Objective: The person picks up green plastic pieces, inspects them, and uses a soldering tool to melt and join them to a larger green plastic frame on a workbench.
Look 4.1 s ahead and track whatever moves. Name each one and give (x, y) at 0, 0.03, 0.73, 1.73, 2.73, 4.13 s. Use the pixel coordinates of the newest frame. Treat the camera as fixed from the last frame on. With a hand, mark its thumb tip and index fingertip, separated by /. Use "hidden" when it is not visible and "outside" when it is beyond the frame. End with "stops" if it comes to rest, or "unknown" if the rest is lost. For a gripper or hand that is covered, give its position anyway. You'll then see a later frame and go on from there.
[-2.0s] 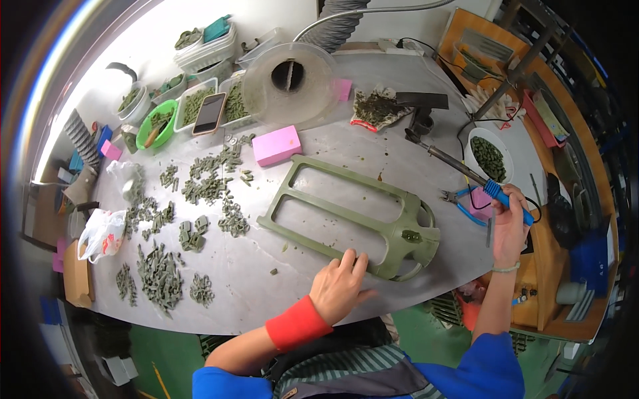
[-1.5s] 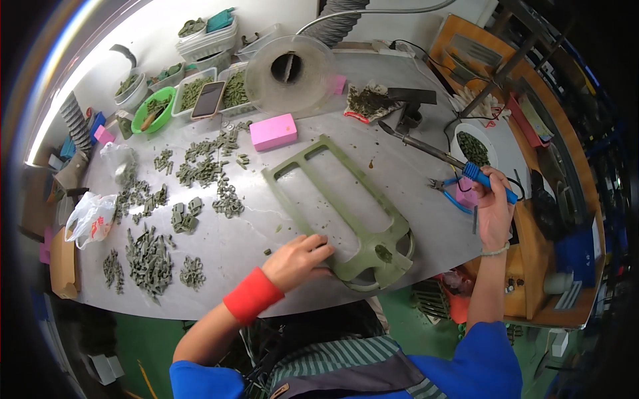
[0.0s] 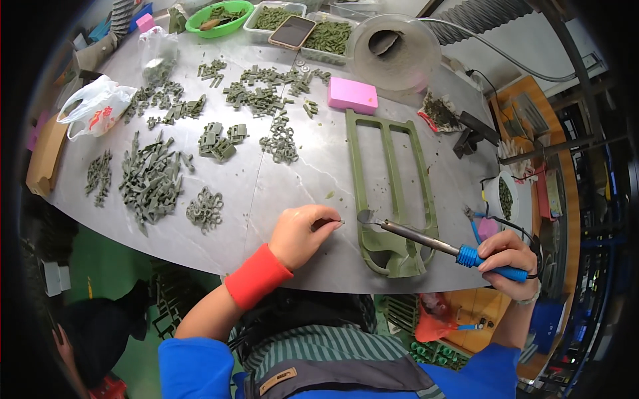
soldering iron with blue handle: (444, 247) (444, 247) (441, 251) (452, 177) (475, 159) (511, 161)
small green plastic piece: (341, 222) (342, 223) (355, 217) hidden hidden hidden
left hand: (333, 223)/(333, 217) (334, 223)/(334, 217) (348, 220)/(349, 214) (349, 273)/(356, 259) (263, 246)/(264, 236) (215, 329)/(218, 322)
right hand: (486, 278)/(483, 268) (485, 278)/(482, 270) (487, 283)/(479, 279) (493, 206)/(488, 195) (507, 186)/(506, 175) (397, 185)/(385, 178)

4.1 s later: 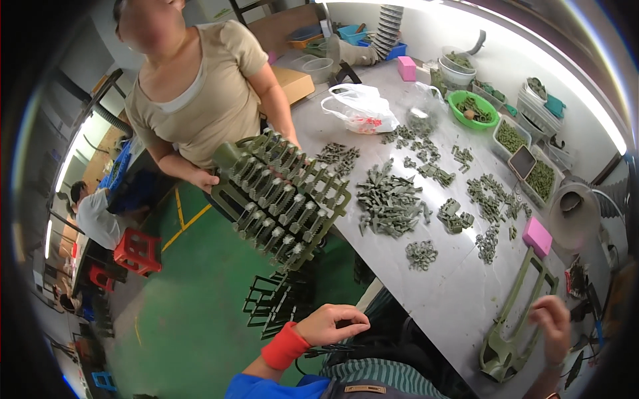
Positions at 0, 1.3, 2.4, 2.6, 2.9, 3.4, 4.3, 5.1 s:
green frame with rows of toothed parts: (280, 201) (292, 191) (367, 235) (371, 236) (376, 239) (376, 241) (386, 242) (389, 237)
left hand: (361, 329)/(366, 327) (225, 150)/(223, 162) (286, 294)/(294, 272) (295, 298)/(307, 278) (307, 304)/(318, 281) (312, 312)/(325, 278) (327, 318)/(336, 277) (340, 305)/(346, 293)
right hand: (539, 313)/(535, 306) (349, 238)/(341, 240) (440, 193)/(430, 190) (443, 188)/(432, 190) (447, 185)/(436, 188) (444, 184)/(436, 189) (450, 186)/(442, 185) (481, 152)/(475, 137)

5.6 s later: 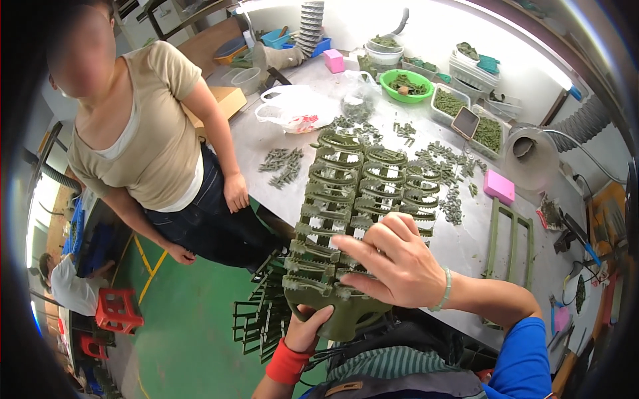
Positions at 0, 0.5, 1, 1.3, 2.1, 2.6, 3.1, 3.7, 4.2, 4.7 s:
green frame with rows of toothed parts: (354, 227) (354, 232) (349, 237) (341, 235) (337, 227) (334, 233) stops
left hand: (330, 310)/(330, 289) (326, 312)/(326, 293) (321, 312)/(320, 293) (311, 310)/(314, 294) stops
right hand: (350, 280)/(345, 242) (354, 244)/(363, 192) (365, 244)/(373, 204) outside/(431, 390) (525, 393)/(502, 381) (486, 377)/(472, 365) (501, 366)/(479, 343) (505, 374)/(479, 360) (508, 388)/(471, 391) (509, 386)/(471, 389)

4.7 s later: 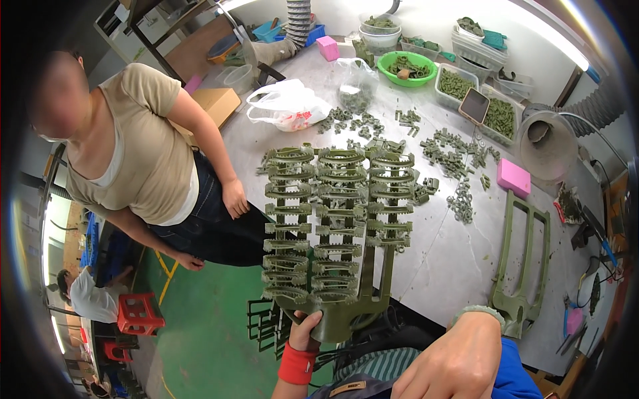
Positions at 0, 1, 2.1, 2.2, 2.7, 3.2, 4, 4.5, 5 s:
right hand: outside outside outside outside outside (389, 316)/(402, 294) (394, 317)/(391, 294) (359, 137)/(356, 137) (336, 144)/(320, 155)

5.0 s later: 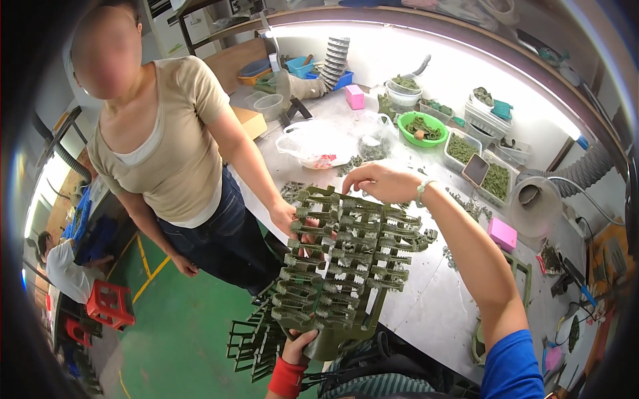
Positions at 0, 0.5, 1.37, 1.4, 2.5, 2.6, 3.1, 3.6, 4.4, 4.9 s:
green frame with rows of toothed parts: (341, 267) (341, 272) (335, 276) (334, 276) (332, 278) (332, 278) (333, 281) (338, 281) stops
left hand: (311, 334)/(312, 317) (307, 335)/(310, 318) (300, 338)/(304, 319) (299, 339)/(303, 318) (296, 341)/(305, 321) stops
right hand: (363, 187)/(347, 194) (363, 197)/(349, 199) (344, 191)/(347, 208) (341, 187)/(345, 208) (349, 172)/(349, 205) (339, 181)/(340, 213) (358, 194)/(358, 218) (355, 177)/(347, 212) (358, 190)/(368, 227) (350, 205)/(358, 222)

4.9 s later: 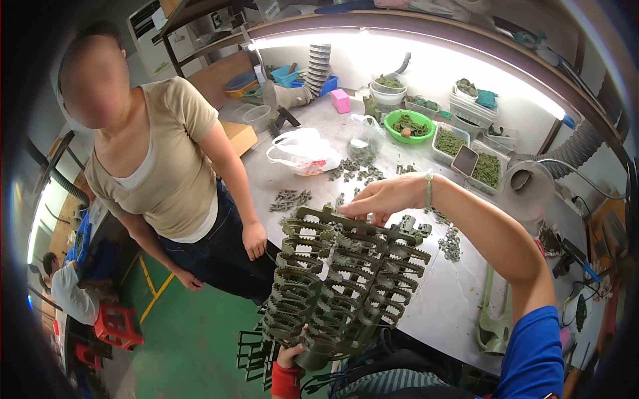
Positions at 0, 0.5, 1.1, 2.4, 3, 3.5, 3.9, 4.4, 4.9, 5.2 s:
green frame with rows of toothed parts: (340, 283) (335, 280) (339, 281) (332, 285) (333, 285) (332, 285) (334, 284) (339, 279) (350, 277) (353, 275)
left hand: (301, 348)/(305, 325) (299, 345)/(303, 322) (297, 345)/(300, 322) (293, 348)/(295, 322) (295, 348)/(296, 322) (293, 347)/(295, 322) (295, 346)/(298, 321) (299, 343)/(304, 320) (307, 339)/(313, 321) (306, 333)/(312, 324)
right hand: (338, 208)/(349, 224) (342, 218)/(346, 223) (344, 176)/(349, 216) (372, 228)/(355, 234) (327, 196)/(343, 227) (335, 195)/(349, 226) (335, 193)/(348, 223) (358, 209)/(362, 223) (373, 218)/(375, 221) (381, 214)/(383, 218)

